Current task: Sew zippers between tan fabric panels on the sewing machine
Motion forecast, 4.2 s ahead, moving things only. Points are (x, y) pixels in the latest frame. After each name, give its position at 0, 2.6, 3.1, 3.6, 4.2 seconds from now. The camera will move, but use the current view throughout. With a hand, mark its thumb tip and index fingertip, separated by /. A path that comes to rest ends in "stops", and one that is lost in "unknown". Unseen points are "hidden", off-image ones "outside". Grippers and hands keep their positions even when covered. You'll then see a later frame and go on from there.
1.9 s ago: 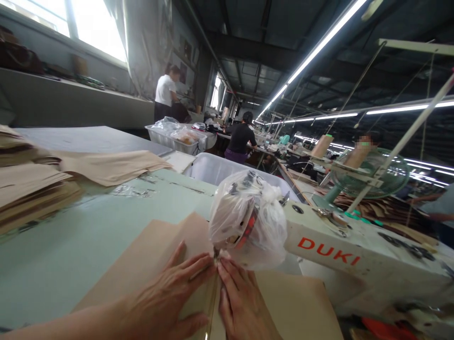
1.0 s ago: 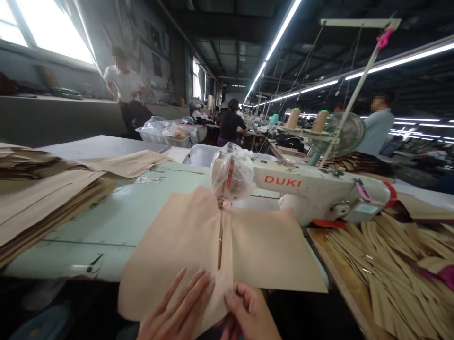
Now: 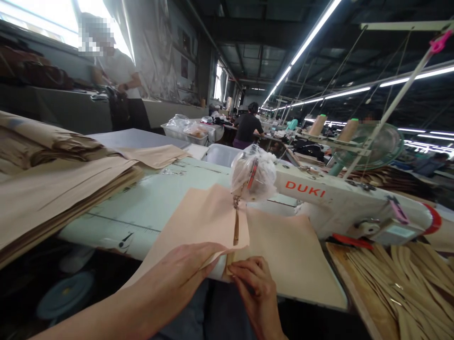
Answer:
tan fabric panels with zipper: (234, 246) (234, 227) (235, 217) (232, 208) (226, 196)
right hand: (235, 273)/(228, 268) (240, 214)/(237, 213) (244, 206)/(239, 201) (247, 210)/(240, 208) (247, 212)/(240, 210)

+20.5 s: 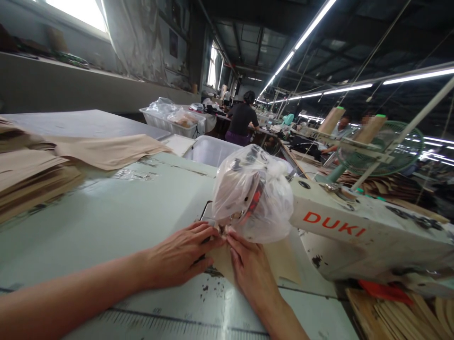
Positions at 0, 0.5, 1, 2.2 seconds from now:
tan fabric panels with zipper: (252, 252) (253, 252) (247, 263) (252, 280)
left hand: (212, 260)/(231, 245) (215, 264)/(231, 242) (214, 263)/(228, 246) (206, 266)/(224, 237)
right hand: (235, 249)/(223, 233) (236, 249)/(226, 234) (242, 221)/(237, 201) (227, 249)/(226, 227)

